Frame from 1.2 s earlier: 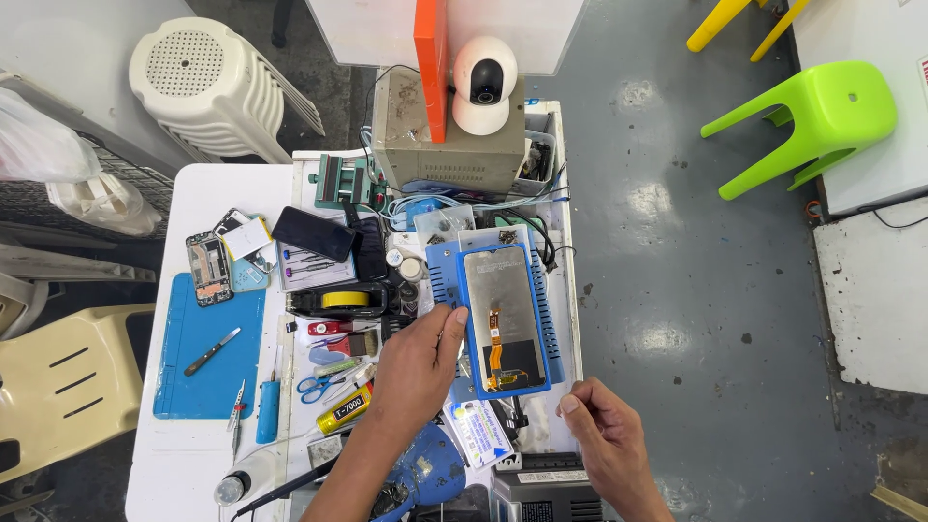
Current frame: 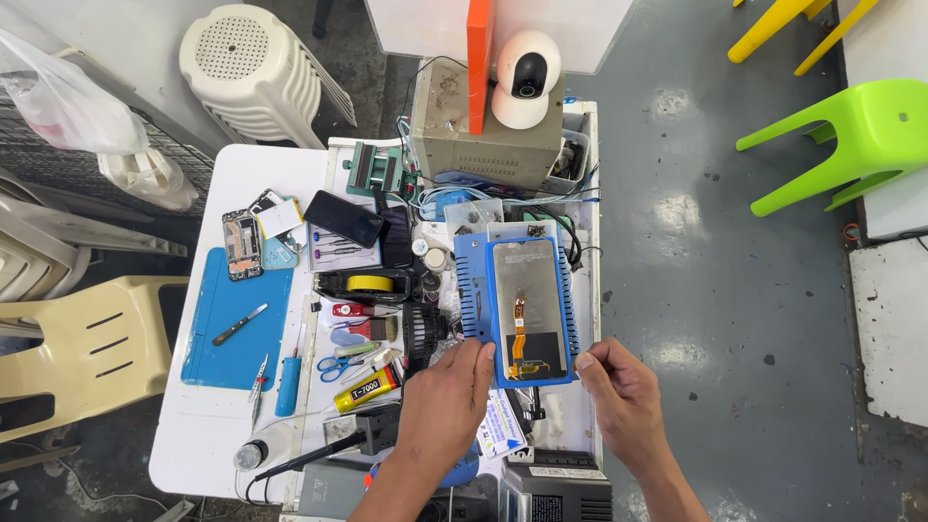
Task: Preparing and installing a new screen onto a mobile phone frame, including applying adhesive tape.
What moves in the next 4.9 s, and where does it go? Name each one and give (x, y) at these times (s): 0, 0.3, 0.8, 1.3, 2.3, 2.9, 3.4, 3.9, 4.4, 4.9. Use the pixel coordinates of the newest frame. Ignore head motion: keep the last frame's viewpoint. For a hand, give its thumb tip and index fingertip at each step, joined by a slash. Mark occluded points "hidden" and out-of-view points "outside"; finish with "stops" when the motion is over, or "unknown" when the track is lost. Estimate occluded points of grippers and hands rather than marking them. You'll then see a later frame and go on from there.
thin cutting wire: (535, 357) (533, 354) (534, 357) (531, 360) (586, 391) (600, 383) (595, 372) (587, 359) (579, 341) (501, 350)
left hand: (490, 356)/(479, 373) (493, 376)/(483, 386) (496, 398)/(481, 414) (487, 391)/(476, 408) (468, 325)/(456, 340) (477, 322)/(462, 339) (466, 337)/(452, 356) (448, 353)/(434, 373) (431, 371)/(417, 392) (421, 386)/(408, 406)
right hand: (583, 357)/(583, 383) (579, 343)/(580, 369) (574, 324)/(577, 350) (575, 337)/(579, 363) (621, 398)/(628, 425) (639, 394)/(650, 420) (629, 377)/(642, 403) (615, 357)/(631, 384) (595, 337)/(612, 363) (581, 322)/(596, 344)

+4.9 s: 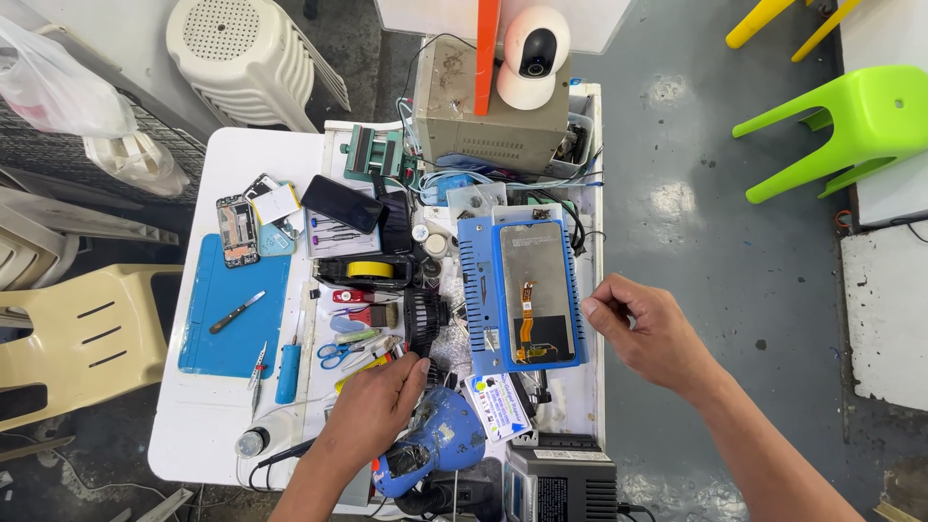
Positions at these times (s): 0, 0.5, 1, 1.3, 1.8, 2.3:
thin cutting wire: (508, 334) (509, 335) (529, 345) (536, 348) (592, 380) (590, 400)
left hand: (427, 371)/(414, 391) (426, 369)/(413, 388) (446, 352)/(434, 371) (451, 339)/(433, 363) (467, 319)/(453, 339) (483, 300)/(466, 322)
right hand: (589, 305)/(604, 327) (592, 307)/(607, 327) (608, 340)/(625, 365) (614, 358)/(631, 384) (623, 390)/(641, 418) (623, 421)/(638, 448)

